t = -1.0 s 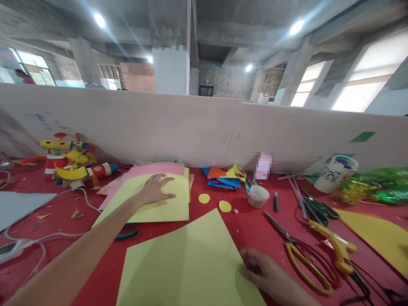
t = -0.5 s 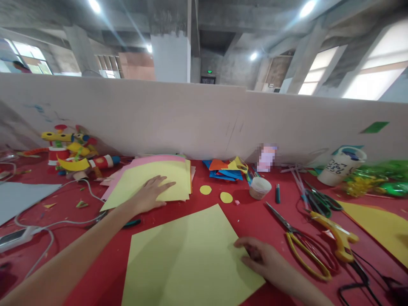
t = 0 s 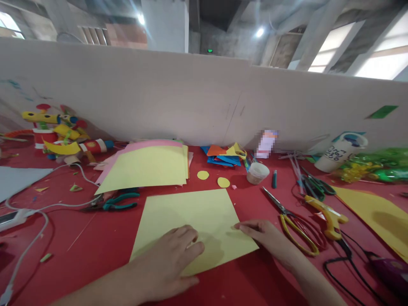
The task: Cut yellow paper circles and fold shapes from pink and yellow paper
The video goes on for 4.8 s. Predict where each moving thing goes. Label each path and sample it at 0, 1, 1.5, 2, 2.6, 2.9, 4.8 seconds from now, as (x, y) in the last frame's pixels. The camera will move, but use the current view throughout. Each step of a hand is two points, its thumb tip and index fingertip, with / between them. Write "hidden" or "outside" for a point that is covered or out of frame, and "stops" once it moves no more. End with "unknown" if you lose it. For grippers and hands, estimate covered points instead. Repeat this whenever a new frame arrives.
pale yellow paper sheet: (191, 227) (198, 223) (212, 223) (210, 237) (203, 228) (203, 228) (205, 225)
left hand: (196, 287)/(203, 255) (179, 258)/(180, 265) (170, 250)/(172, 249) (162, 227)/(174, 220) (175, 192)/(190, 196) (183, 208)/(190, 206) (181, 201)/(182, 212)
right hand: (238, 226)/(232, 230) (244, 258)/(251, 269) (250, 232)/(252, 240) (262, 280)/(257, 281) (199, 214)/(191, 213) (199, 200)/(200, 200) (210, 195)/(210, 201)

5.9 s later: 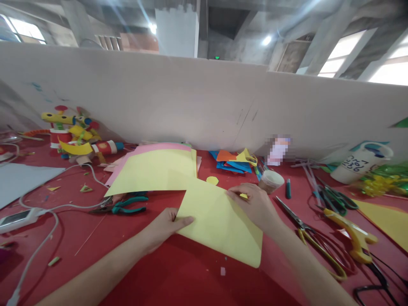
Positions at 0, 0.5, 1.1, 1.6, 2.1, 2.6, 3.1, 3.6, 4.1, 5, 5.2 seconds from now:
pale yellow paper sheet: (220, 221) (221, 221) (209, 200) (209, 200) (210, 198) (196, 181) (210, 194) (191, 181) (192, 183) (204, 188) (212, 185)
left hand: (196, 219)/(201, 219) (194, 217)/(201, 218) (185, 204)/(191, 202) (185, 204)/(190, 201) (185, 204)/(189, 200) (180, 197)/(184, 196) (189, 214)/(191, 206) (175, 200)/(176, 193) (176, 200)/(177, 192) (185, 205)/(189, 199) (192, 211)/(194, 205)
right hand: (229, 192)/(227, 196) (229, 192)/(228, 196) (235, 184)/(232, 184) (235, 185)/(232, 184) (236, 182)/(232, 179) (225, 191)/(219, 192) (192, 220)/(183, 208) (236, 186)/(218, 180) (206, 200)/(201, 211) (206, 202)/(208, 215) (211, 200)/(214, 213)

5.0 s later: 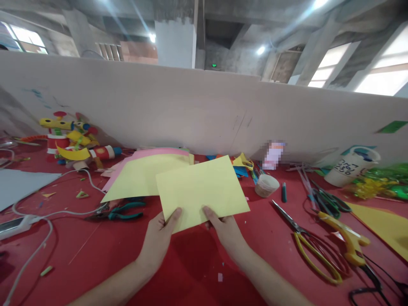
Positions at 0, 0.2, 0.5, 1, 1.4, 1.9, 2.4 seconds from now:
pale yellow paper sheet: (201, 193) (209, 189) (208, 191) (221, 182) (218, 182) (204, 222) (204, 226)
left hand: (182, 210)/(186, 204) (190, 216)/(192, 210) (194, 221)/(195, 214) (186, 211)/(187, 211) (180, 205)/(186, 211) (191, 218)/(196, 222) (190, 216)/(195, 213)
right hand: (204, 207)/(206, 220) (209, 205)/(212, 218) (208, 206)/(210, 219) (218, 199)/(218, 209) (221, 195)/(221, 202) (219, 206)/(228, 217) (232, 188)/(221, 200)

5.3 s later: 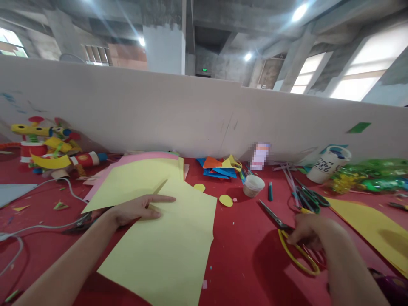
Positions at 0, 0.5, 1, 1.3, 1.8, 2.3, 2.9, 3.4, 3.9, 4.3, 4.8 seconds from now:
pale yellow paper sheet: (167, 238) (163, 238) (148, 217) (146, 219) (152, 231) (152, 233) (154, 233) (153, 233) stops
scissors with yellow and red handles: (288, 232) (292, 202) (234, 222) (226, 234) (219, 241) (217, 244) (217, 244) (216, 244) (218, 242) stops
left hand: (162, 217)/(175, 200) (149, 229)/(165, 207) (135, 204)/(146, 180) (131, 202)/(142, 177) (135, 217)/(154, 193) stops
right hand: (290, 239)/(299, 232) (291, 209)/(287, 212) (236, 219)/(244, 248) (229, 230)/(235, 257) (226, 243)/(228, 265) (223, 247)/(228, 267) (224, 247)/(229, 267) (223, 246)/(234, 263) (224, 243)/(234, 263) (223, 242)/(237, 257) (223, 242)/(239, 256)

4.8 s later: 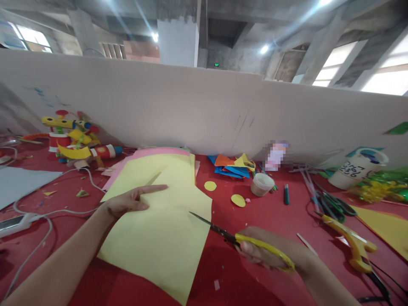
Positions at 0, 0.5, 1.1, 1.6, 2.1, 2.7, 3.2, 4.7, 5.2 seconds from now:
pale yellow paper sheet: (164, 223) (167, 221) (170, 225) (171, 227) (171, 229) (172, 228) (171, 228) (167, 228) (172, 226)
scissors with yellow and red handles: (237, 241) (237, 241) (235, 243) (233, 245) (231, 248) stops
left hand: (147, 210)/(165, 187) (146, 204)/(163, 177) (153, 212)/(170, 191) (153, 216)/(172, 192) (153, 217)/(173, 194) (153, 216)/(173, 193) (152, 217)/(173, 192) (151, 215)/(172, 190) (153, 215)/(172, 187)
right hand: (240, 243)/(254, 258) (239, 244)/(253, 255) (239, 244)/(251, 276) (240, 249)/(249, 286) (239, 258)/(241, 286) (238, 251)/(246, 269) (234, 247)/(247, 265) (232, 248)/(248, 259) (234, 255)/(243, 284)

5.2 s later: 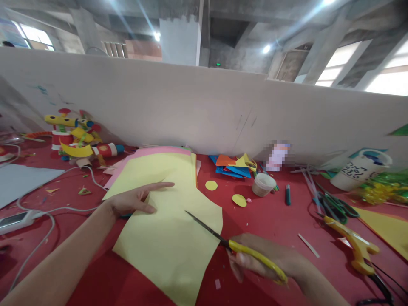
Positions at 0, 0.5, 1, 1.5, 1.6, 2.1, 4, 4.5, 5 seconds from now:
pale yellow paper sheet: (173, 224) (176, 227) (175, 228) (174, 227) (174, 226) (174, 224) (174, 233) stops
left hand: (155, 213)/(173, 186) (157, 219)/(177, 192) (157, 220)/(178, 192) (157, 219)/(177, 190) (157, 218)/(177, 189) (157, 217)/(177, 188) (162, 230)/(186, 199) stops
right hand: (236, 254)/(245, 283) (237, 262)/(235, 285) (234, 261)/(227, 267) (232, 257)/(236, 266) (231, 256)/(236, 266) (230, 253)/(237, 260) (231, 266)/(240, 275) unknown

